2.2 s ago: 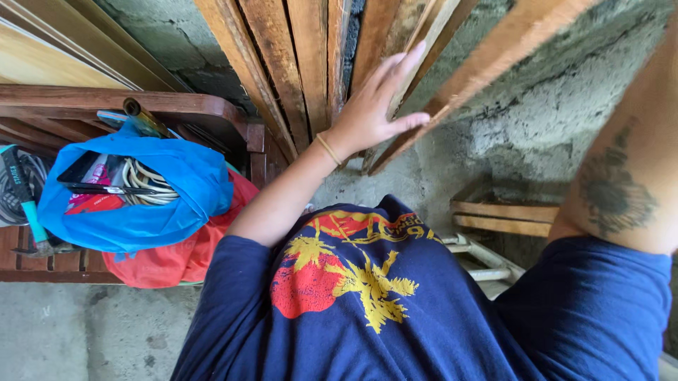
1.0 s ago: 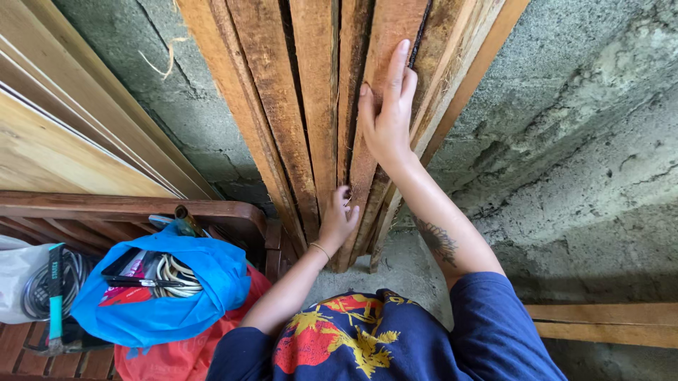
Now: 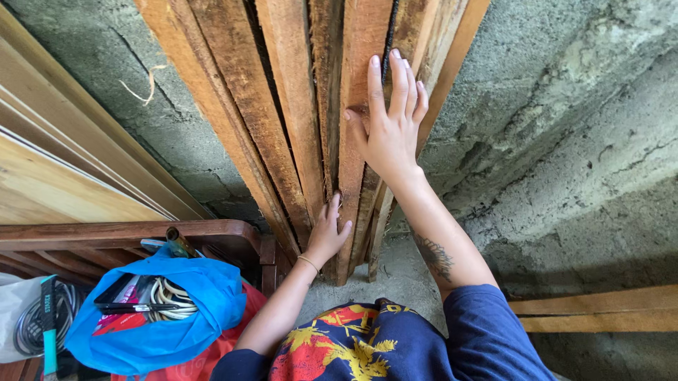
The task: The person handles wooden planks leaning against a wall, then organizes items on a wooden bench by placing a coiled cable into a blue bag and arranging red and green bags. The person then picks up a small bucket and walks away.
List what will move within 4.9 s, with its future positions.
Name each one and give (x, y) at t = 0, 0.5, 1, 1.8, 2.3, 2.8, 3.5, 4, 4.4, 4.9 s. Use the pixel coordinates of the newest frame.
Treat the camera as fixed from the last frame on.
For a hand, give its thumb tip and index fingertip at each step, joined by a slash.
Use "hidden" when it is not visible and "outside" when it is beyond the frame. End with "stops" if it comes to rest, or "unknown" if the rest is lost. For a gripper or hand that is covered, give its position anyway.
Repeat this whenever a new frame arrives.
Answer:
reddish wooden plank: (360, 90) (374, 91) stops
pale brown wooden plank: (604, 302) (604, 302) (604, 302) (604, 302) (604, 302) outside outside outside outside (636, 153)
left hand: (349, 224)/(336, 193) (362, 210)/(364, 187) (411, 242)/(421, 224) (393, 264)/(402, 246) (391, 267)/(401, 249) (393, 266)/(403, 249) (383, 266)/(392, 249) (392, 253)/(404, 228) (405, 265)/(411, 235) (423, 260)/(403, 209)
right hand: (350, 106)/(375, 61) (442, 149)/(461, 118) outside outside outside outside outside outside outside outside

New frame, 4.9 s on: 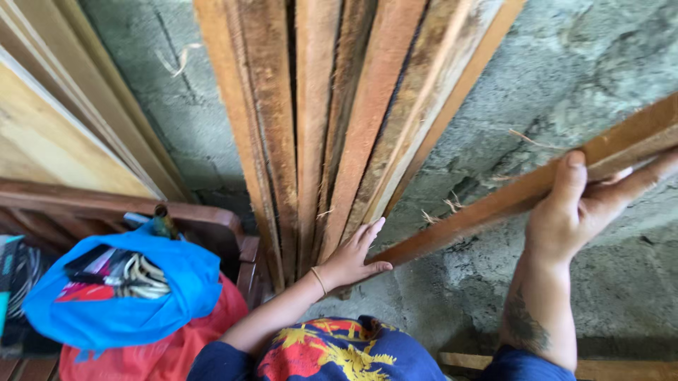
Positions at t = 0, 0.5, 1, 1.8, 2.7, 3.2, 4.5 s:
pale brown wooden plank: (551, 182) (432, 137) (335, 170) (325, 130) (316, 91) (312, 85) (323, 159)
left hand: (388, 269)/(380, 220) (355, 250)/(350, 228) (322, 234)/(312, 232) (309, 237)/(299, 231) (320, 206)/(291, 184) (315, 203)/(287, 177) (324, 204)/(311, 186)
right hand: (570, 161)/(677, 158) (442, 134)/(537, 108) (342, 141)/(394, 118) (303, 137)/(349, 106) (298, 134)/(336, 95) (294, 131)/(329, 93) (351, 163)/(350, 143)

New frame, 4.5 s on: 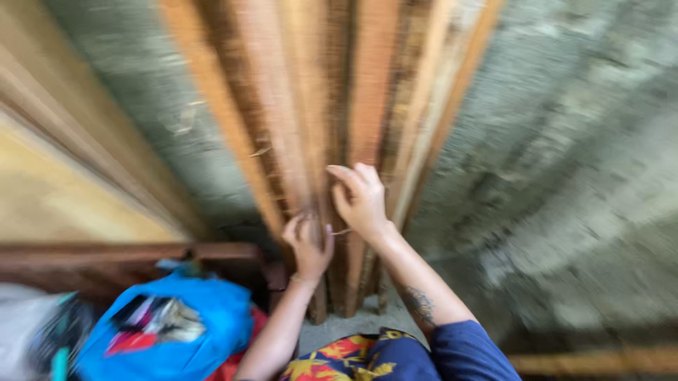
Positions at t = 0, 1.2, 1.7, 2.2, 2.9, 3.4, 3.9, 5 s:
orange wooden plank: (593, 363) outside outside (580, 197) (392, 192) (370, 172) (337, 105) (342, 204)
left hand: (326, 227)/(307, 213) (410, 241)/(418, 219) (404, 258)/(404, 235) (374, 233)/(359, 210) (376, 247)/(369, 224) (355, 246)/(347, 243) (348, 249)/(331, 234) (352, 248)/(342, 215)
right hand: (339, 183)/(331, 164) outside outside (656, 143)/(646, 142) (408, 162)/(424, 147) (346, 192)/(363, 166) (346, 184)/(361, 152) (381, 191)/(400, 155)

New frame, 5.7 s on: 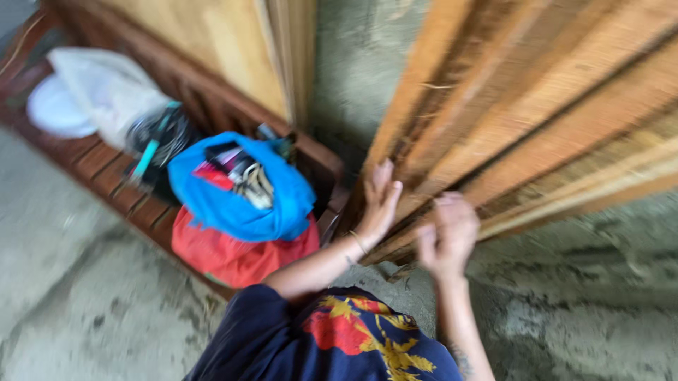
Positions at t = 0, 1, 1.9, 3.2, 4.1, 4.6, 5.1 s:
blue bag with cables: (242, 187) (242, 187) (242, 187) (278, 151) (337, 158) (300, 193) (230, 187)
left hand: (406, 192)/(388, 164) (277, 241)/(267, 223) (141, 346)/(112, 346) (204, 168)/(204, 153) unknown
right hand: (428, 226)/(438, 205) (324, 239)/(313, 229) (293, 203)/(287, 193) (356, 146)/(363, 148) (461, 222)/(449, 228) (424, 306)/(415, 304) (309, 202)/(340, 200)

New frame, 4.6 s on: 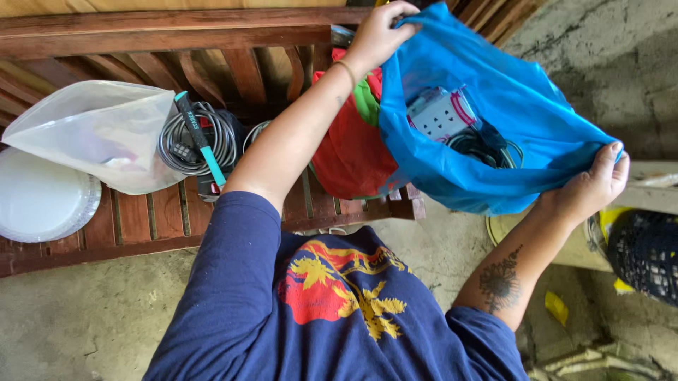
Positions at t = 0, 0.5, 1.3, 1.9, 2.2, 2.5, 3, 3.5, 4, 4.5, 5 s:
blue bag with cables: (477, 127) (449, 166) (505, 215) (511, 214) (494, 217) (497, 215) (494, 204) (490, 214) (468, 193) (423, 197) (419, 206)
red bag with green contents: (350, 143) (350, 143) (386, 122) (390, 120) (386, 118) (387, 122) (388, 122) (383, 122) (346, 184) (290, 212) (278, 210)
left hand: (415, 25)/(413, 12) (463, 108)/(482, 85) (331, 106)/(335, 95) (390, 90)/(370, 58) (391, 91)/(392, 72) (385, 99)/(388, 85) (388, 116)/(390, 121) (301, 101)/(322, 115) (254, 142)/(278, 152) (204, 206)/(232, 214) (230, 204)/(246, 219)
right hand: (617, 140)/(603, 145) (440, 138)/(474, 113) (564, 201)/(560, 197) (564, 215)/(560, 210) (542, 216)/(537, 213) (527, 204)/(521, 204) (523, 196)/(516, 195) (520, 195)/(515, 197) (504, 177)/(502, 172) (482, 176)/(478, 174) (473, 189)/(468, 190)

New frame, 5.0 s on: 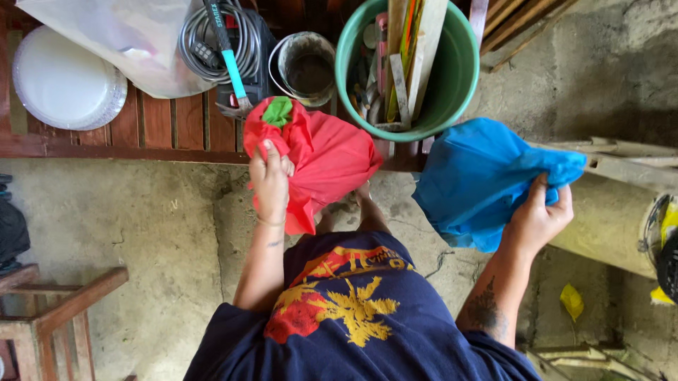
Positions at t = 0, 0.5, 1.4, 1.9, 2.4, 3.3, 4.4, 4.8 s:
blue bag with cables: (485, 185) (471, 171) (489, 155) (485, 157) (482, 159) (476, 167) (474, 156) (475, 152)
red bag with green contents: (312, 157) (316, 155) (331, 153) stops
hammer with teal and black handle: (227, 53) (227, 53) (227, 53) (227, 53) (227, 53) (221, 68) (372, 73) (402, 86)
left hand: (263, 142)/(277, 161) (289, 120)/(298, 135) (325, 97)/(318, 80) (358, 131)/(359, 128) (353, 86)/(353, 81) (241, 109)/(224, 98) (370, 102)/(367, 86) (381, 106)/(381, 78)
right hand: (544, 172)/(538, 172) (534, 161)/(528, 159) (547, 154)/(543, 149) (540, 163)/(536, 159) (535, 159)/(530, 158) (527, 158)/(527, 153) (519, 152)/(514, 150) (516, 144)/(513, 138)

